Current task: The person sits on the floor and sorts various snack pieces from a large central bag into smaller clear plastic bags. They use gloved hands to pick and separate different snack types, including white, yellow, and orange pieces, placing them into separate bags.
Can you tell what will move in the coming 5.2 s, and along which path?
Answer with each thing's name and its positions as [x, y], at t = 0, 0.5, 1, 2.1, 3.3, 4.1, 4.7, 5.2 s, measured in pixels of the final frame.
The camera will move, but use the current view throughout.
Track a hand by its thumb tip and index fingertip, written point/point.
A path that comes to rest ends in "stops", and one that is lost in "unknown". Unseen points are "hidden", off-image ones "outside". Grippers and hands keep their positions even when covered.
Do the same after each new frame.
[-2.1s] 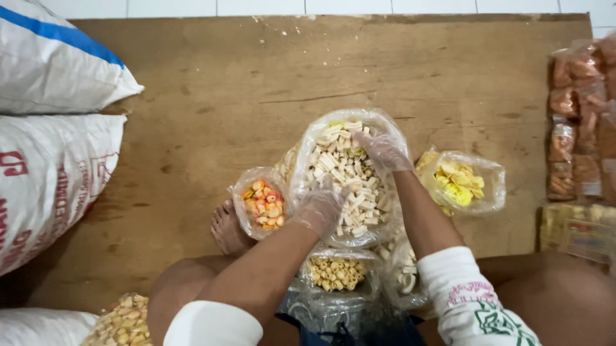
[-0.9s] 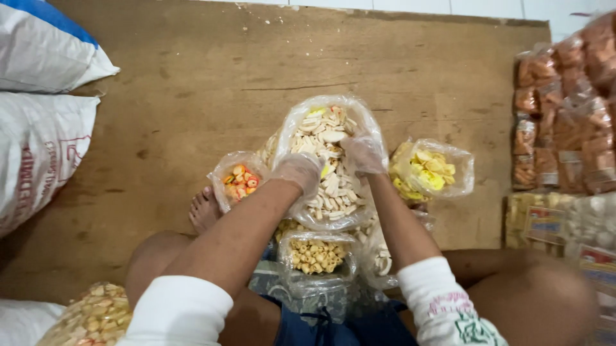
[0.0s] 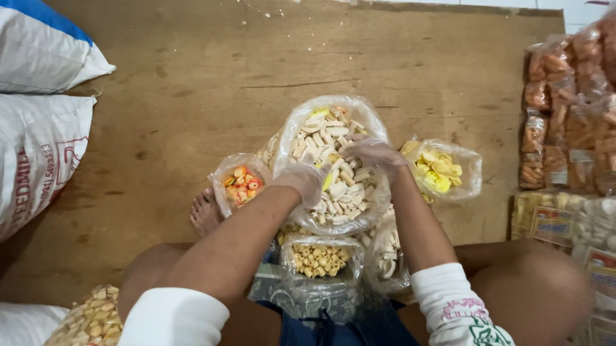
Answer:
handful of pale yellow snack pieces: hidden [333, 149] [326, 156] hidden [357, 129] hidden hidden hidden
left hand: [313, 190]/[327, 164] [317, 170]/[316, 151] [325, 163]/[322, 152] [325, 139]/[321, 133] [366, 113]/[358, 125] [298, 151]/[292, 161] [300, 152]/[293, 157] [304, 147]/[299, 152]
right hand: [342, 154]/[345, 137] [338, 138]/[332, 135] [326, 177]/[319, 157] [325, 168]/[325, 154] [377, 137]/[368, 113] [414, 184]/[410, 167] [354, 166]/[345, 153] [350, 165]/[340, 151]

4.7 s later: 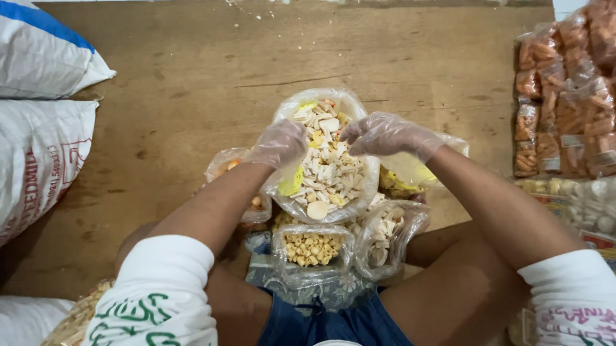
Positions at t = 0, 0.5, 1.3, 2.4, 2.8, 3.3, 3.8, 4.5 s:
small bunch of yellow snack pieces: hidden hidden hidden hidden [342, 130] [381, 132] [387, 133] [383, 126]
left hand: [301, 147]/[295, 153] [305, 143]/[301, 148] [357, 120]/[351, 118] [309, 126]/[305, 132] [333, 114]/[333, 123] [363, 128]/[359, 128] [374, 127]/[375, 126] [380, 120]/[368, 118]
right hand: [352, 155]/[344, 144] [348, 154]/[339, 143] [427, 146]/[425, 135] [332, 147]/[332, 143] [341, 140]/[337, 132] [384, 146]/[375, 134] [389, 147]/[379, 134] [406, 144]/[382, 107]

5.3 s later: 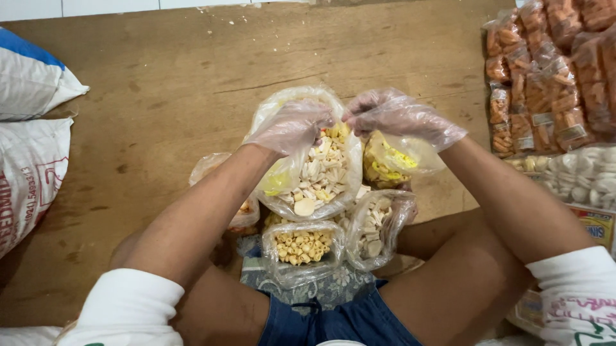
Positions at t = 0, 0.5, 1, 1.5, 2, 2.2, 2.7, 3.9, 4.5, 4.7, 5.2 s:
small bunch of yellow snack pieces: [342, 127] [412, 139] hidden hidden hidden hidden hidden hidden hidden hidden hidden
handful of yellow snack pieces: hidden hidden hidden hidden hidden hidden [316, 103] [289, 126] [298, 119] [293, 123] [303, 123]
left hand: [328, 130]/[332, 120] [300, 135]/[295, 137] [290, 156]/[280, 164] [305, 162]/[300, 162] [300, 165]/[301, 169] [291, 155]/[296, 161] [321, 118]/[315, 94] [300, 141]/[300, 128] [295, 102]/[296, 102] [297, 103]/[297, 102] [287, 103]/[290, 101]
right hand: [351, 125]/[347, 121] [414, 142]/[411, 133] [330, 134]/[325, 136] [307, 132]/[321, 111] [322, 142]/[324, 134] [324, 135]/[323, 131] [315, 86]/[308, 88] [380, 119]/[375, 116] [306, 125]/[310, 109] [292, 127]/[289, 114] [312, 125]/[306, 114]

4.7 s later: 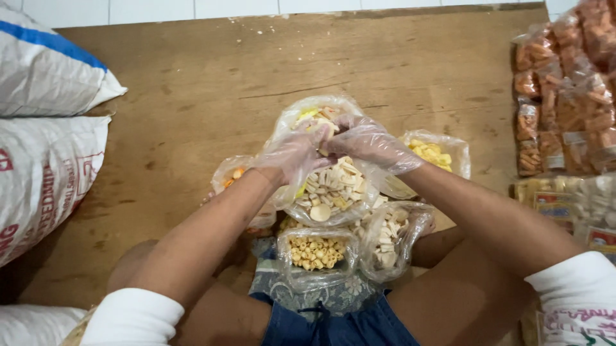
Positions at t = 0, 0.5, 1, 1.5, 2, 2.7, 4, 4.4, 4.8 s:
handful of yellow snack pieces: [322, 144] [333, 145] [433, 145] hidden hidden hidden hidden hidden hidden
left hand: [328, 125]/[327, 122] [317, 124]/[320, 121] [321, 132]/[320, 132] [333, 150]/[333, 142] [330, 140]/[334, 144] [318, 147]/[327, 154] [348, 157]/[344, 155] [310, 195]/[318, 193] [305, 200]/[317, 207]
right hand: [322, 149]/[319, 135] [343, 150]/[337, 138] [433, 152]/[432, 139] [369, 156]/[358, 141] [329, 163]/[326, 150] [340, 208]/[337, 204] [431, 149]/[425, 134] [371, 175]/[359, 169] [356, 178]/[349, 180]

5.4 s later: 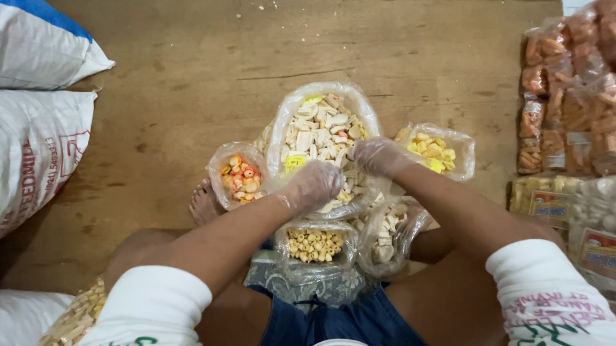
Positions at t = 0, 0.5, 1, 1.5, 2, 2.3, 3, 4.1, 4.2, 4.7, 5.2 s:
few pale yellow snack pieces: hidden hidden hidden hidden hidden hidden hidden hidden [337, 132] [345, 123] [376, 129]
left hand: [330, 184]/[324, 195] [325, 162]/[320, 164] [309, 240]/[309, 229] [307, 208]/[306, 199] [330, 147]/[330, 155] [327, 148]/[326, 159] [339, 150]/[333, 155] [323, 147]/[326, 139] [328, 142]/[332, 133] [348, 134]/[348, 117] [342, 135]/[338, 120]
right hand: [352, 171]/[350, 168] [413, 147]/[414, 141] [371, 241]/[361, 231] [350, 172]/[347, 161] [343, 154]/[338, 158] [334, 162]/[335, 159] [331, 172]/[334, 161] [339, 151]/[339, 143] [342, 143]/[340, 140] [355, 126]/[353, 120] [377, 137]/[373, 126]

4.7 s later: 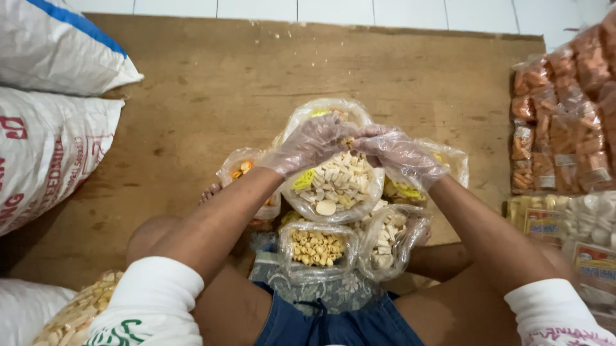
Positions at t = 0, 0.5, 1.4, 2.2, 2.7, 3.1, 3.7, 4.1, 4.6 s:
few pale yellow snack pieces: [347, 142] [376, 149] hidden [385, 135] [402, 144] [417, 160] hidden hidden hidden
left hand: [350, 152]/[350, 137] [344, 154]/[341, 140] [375, 143]/[373, 147] [387, 139]/[385, 135] [371, 137]/[368, 139] [327, 151]/[318, 154] [314, 197]/[318, 188] [315, 203]/[324, 200] [310, 196]/[314, 185]
right hand: [356, 145]/[355, 140] [376, 155]/[373, 146] [369, 157]/[366, 142] [408, 159]/[402, 133] [396, 156]/[394, 138] [417, 172]/[407, 156] [351, 173]/[351, 170] [344, 169]/[344, 168] [346, 169]/[347, 170]

